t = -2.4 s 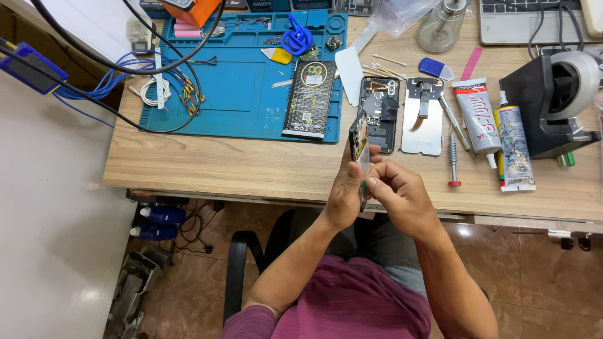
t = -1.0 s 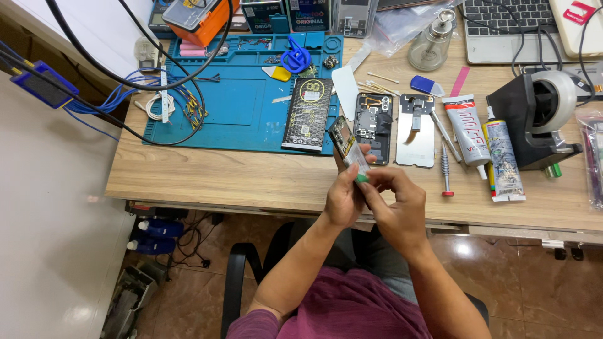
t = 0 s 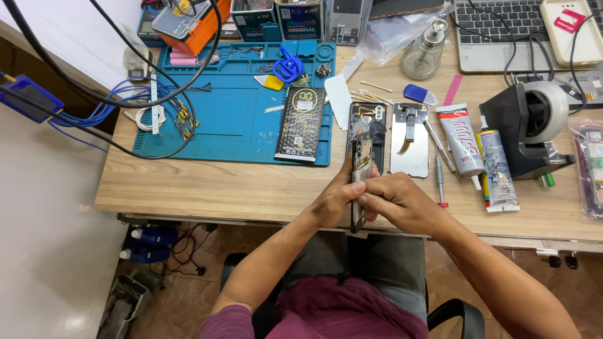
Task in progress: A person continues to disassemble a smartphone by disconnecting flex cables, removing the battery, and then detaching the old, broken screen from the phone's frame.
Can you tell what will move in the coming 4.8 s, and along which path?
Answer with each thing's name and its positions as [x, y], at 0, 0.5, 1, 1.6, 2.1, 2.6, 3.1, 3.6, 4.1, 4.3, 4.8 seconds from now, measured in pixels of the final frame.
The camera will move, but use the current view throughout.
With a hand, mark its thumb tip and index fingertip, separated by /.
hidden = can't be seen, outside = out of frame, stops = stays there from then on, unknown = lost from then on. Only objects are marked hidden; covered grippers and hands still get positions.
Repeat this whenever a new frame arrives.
opened smartphone frame with circuit board: [359, 179] [357, 174] [358, 179] [358, 185] [357, 186] [347, 180] [334, 169] [347, 184] [301, 174] [301, 175] [319, 178]
white phone battery with yellow edges: [363, 176] [362, 173] [362, 177] [364, 184] [369, 193] [382, 190] [375, 177] [370, 190] [447, 149] [407, 145] [364, 135]
left hand: [363, 187]/[379, 179] [361, 177]/[376, 166] [363, 181]/[376, 162] [363, 193]/[371, 152] [359, 197]/[372, 163] [345, 195]/[360, 169] [344, 171]/[346, 163] [352, 174]/[356, 167] [296, 170]/[296, 153] [295, 176]/[294, 156] [298, 177]/[301, 160]
right hand: [358, 198]/[365, 220] [360, 193]/[368, 216] [362, 194]/[368, 217] [364, 200]/[381, 219] [372, 205]/[388, 225] [402, 192]/[415, 207] [398, 173]/[399, 159] [376, 193]/[381, 170] [450, 152]/[477, 133] [404, 148]/[425, 125] [365, 140]/[371, 112]

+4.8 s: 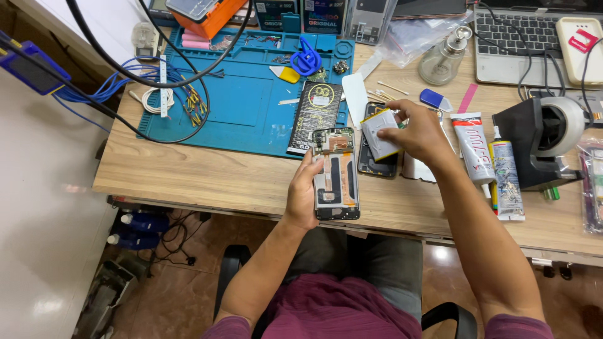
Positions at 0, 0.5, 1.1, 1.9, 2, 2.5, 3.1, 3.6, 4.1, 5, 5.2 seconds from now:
opened smartphone frame with circuit board: [335, 174] [342, 174] [352, 173] [352, 172] [355, 174] [358, 175] [352, 177] [362, 192] [364, 193] [368, 197] [369, 198]
left hand: [315, 172]/[318, 155] [308, 159]/[340, 147] [330, 159]/[366, 153] [331, 163]/[361, 149] [333, 165]/[365, 151] [340, 179]/[358, 154] [337, 186]/[347, 162] [354, 186]/[367, 162] [367, 197]/[370, 169] [370, 196]/[375, 168] [371, 199]/[377, 171]
right hand: [383, 139]/[390, 112] [395, 126]/[400, 114] [394, 189]/[389, 187] [388, 195]/[383, 191] [383, 196]/[378, 192] [357, 187]/[356, 192] [350, 188]/[352, 197] [446, 193]/[397, 224] [451, 202]/[395, 227] [462, 209]/[398, 226] [476, 196]/[406, 217]

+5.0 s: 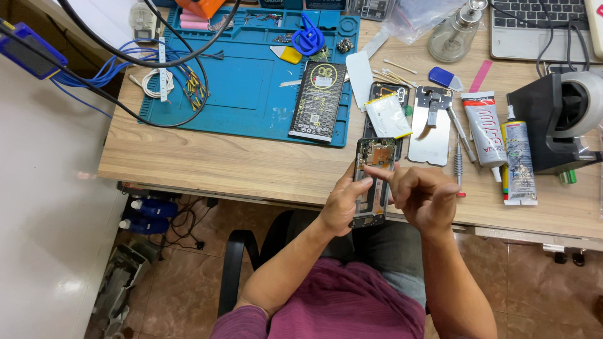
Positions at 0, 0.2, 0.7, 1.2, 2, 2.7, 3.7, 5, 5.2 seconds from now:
opened smartphone frame with circuit board: [372, 183] [373, 184] [374, 184] [377, 187] [367, 174] [361, 169] [357, 170] [357, 163] [357, 164]
left hand: [374, 181]/[380, 153] [375, 184]/[382, 155] [377, 184]/[384, 154] [373, 184]/[382, 158] [352, 174]/[377, 157] [351, 177]/[360, 154] [335, 174]/[364, 153] [334, 153]/[366, 142] [332, 151]/[369, 143]
right hand: [469, 194]/[402, 212] [485, 181]/[410, 203] [494, 177]/[413, 201] [487, 176]/[413, 196] [364, 182]/[365, 189] [368, 180]/[363, 193] [353, 189]/[357, 187] [357, 197]/[360, 200] [356, 196]/[361, 199]

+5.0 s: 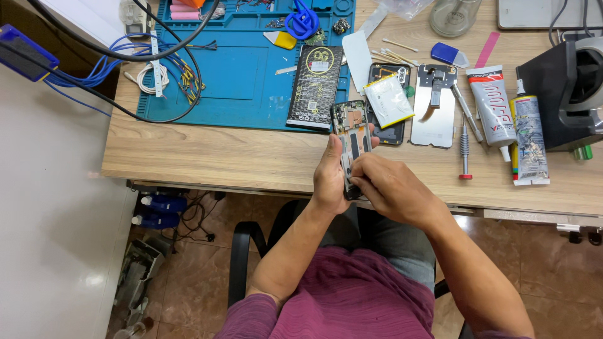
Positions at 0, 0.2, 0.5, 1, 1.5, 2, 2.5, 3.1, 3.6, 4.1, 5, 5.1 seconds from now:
opened smartphone frame with circuit board: [354, 149] [355, 149] [355, 149] [354, 149] [352, 147] [359, 152] [364, 154] [348, 147] [355, 154] [383, 114] stops
left hand: [330, 139]/[364, 126] [328, 137]/[366, 127] [332, 140]/[369, 130] [328, 142]/[366, 129] [332, 143]/[357, 126] [338, 145]/[362, 129] [347, 151]/[369, 131] [331, 150]/[343, 125] [356, 163]/[356, 128] [387, 119]/[393, 86] [379, 114]/[393, 94] [374, 106]/[392, 82]
right hand: [355, 184]/[359, 187] [355, 182]/[359, 185] [353, 195]/[354, 185] [356, 188]/[357, 186] [356, 178]/[362, 185] [364, 182]/[366, 186] [358, 197]/[370, 187] [350, 190]/[353, 176] [358, 190]/[361, 191] [383, 144]/[385, 154] [386, 139]/[391, 143] [388, 144]/[395, 125]

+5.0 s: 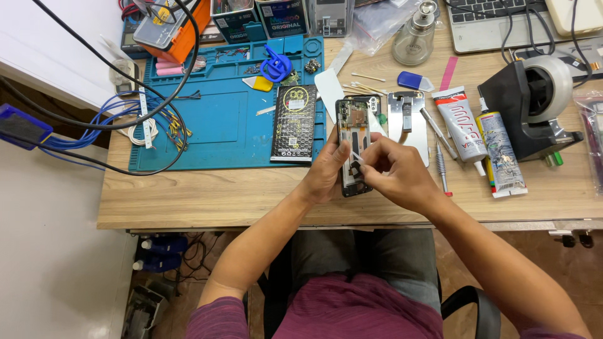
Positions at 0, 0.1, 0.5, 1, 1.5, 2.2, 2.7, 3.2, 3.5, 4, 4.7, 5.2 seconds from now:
opened smartphone frame with circuit board: [354, 147] [353, 148] [353, 152] [355, 156] [349, 150] [346, 145] [345, 153] [347, 157] [342, 154] [340, 155] [341, 152] [333, 146]
left hand: [351, 148]/[361, 128] [344, 142]/[360, 117] [338, 150]/[359, 123] [360, 170]/[348, 115] [356, 171]/[330, 116] [355, 170]/[319, 115] [338, 169]/[332, 113] [344, 185]/[337, 116] [355, 176]/[359, 136] [336, 157]/[349, 176] [355, 152]/[370, 144] [344, 148]/[357, 133]
right hand: [361, 171]/[366, 174] [364, 175]/[367, 157] [355, 171]/[359, 154] [360, 156]/[361, 164] [360, 157]/[360, 165] [364, 155]/[364, 166] [353, 158]/[357, 162] [349, 163]/[352, 170] [351, 159]/[356, 171] [348, 157]/[352, 169] [348, 173]/[353, 158] [346, 179]/[353, 171]

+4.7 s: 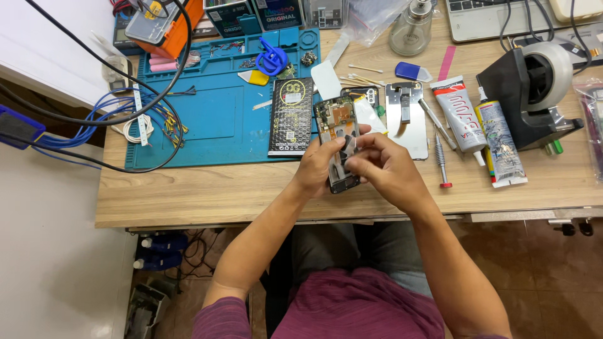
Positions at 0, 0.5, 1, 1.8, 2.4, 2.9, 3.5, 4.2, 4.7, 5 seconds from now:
opened smartphone frame with circuit board: [338, 144] [331, 139] [326, 138] [330, 141] [333, 143] [341, 152] [351, 161] [353, 169] stops
left hand: [352, 144]/[368, 135] [341, 140]/[354, 125] [335, 138]/[348, 121] [334, 132]/[352, 126] [341, 140]/[355, 127] [356, 158]/[367, 141] [360, 170]/[365, 166] [364, 179]/[369, 175] stops
right hand: [347, 166]/[351, 151] [344, 172]/[351, 164] [346, 166]/[350, 169] [350, 160]/[352, 165] [353, 162]/[363, 153] [378, 161]/[391, 170] [335, 214]/[357, 187] [342, 226]/[361, 184] stops

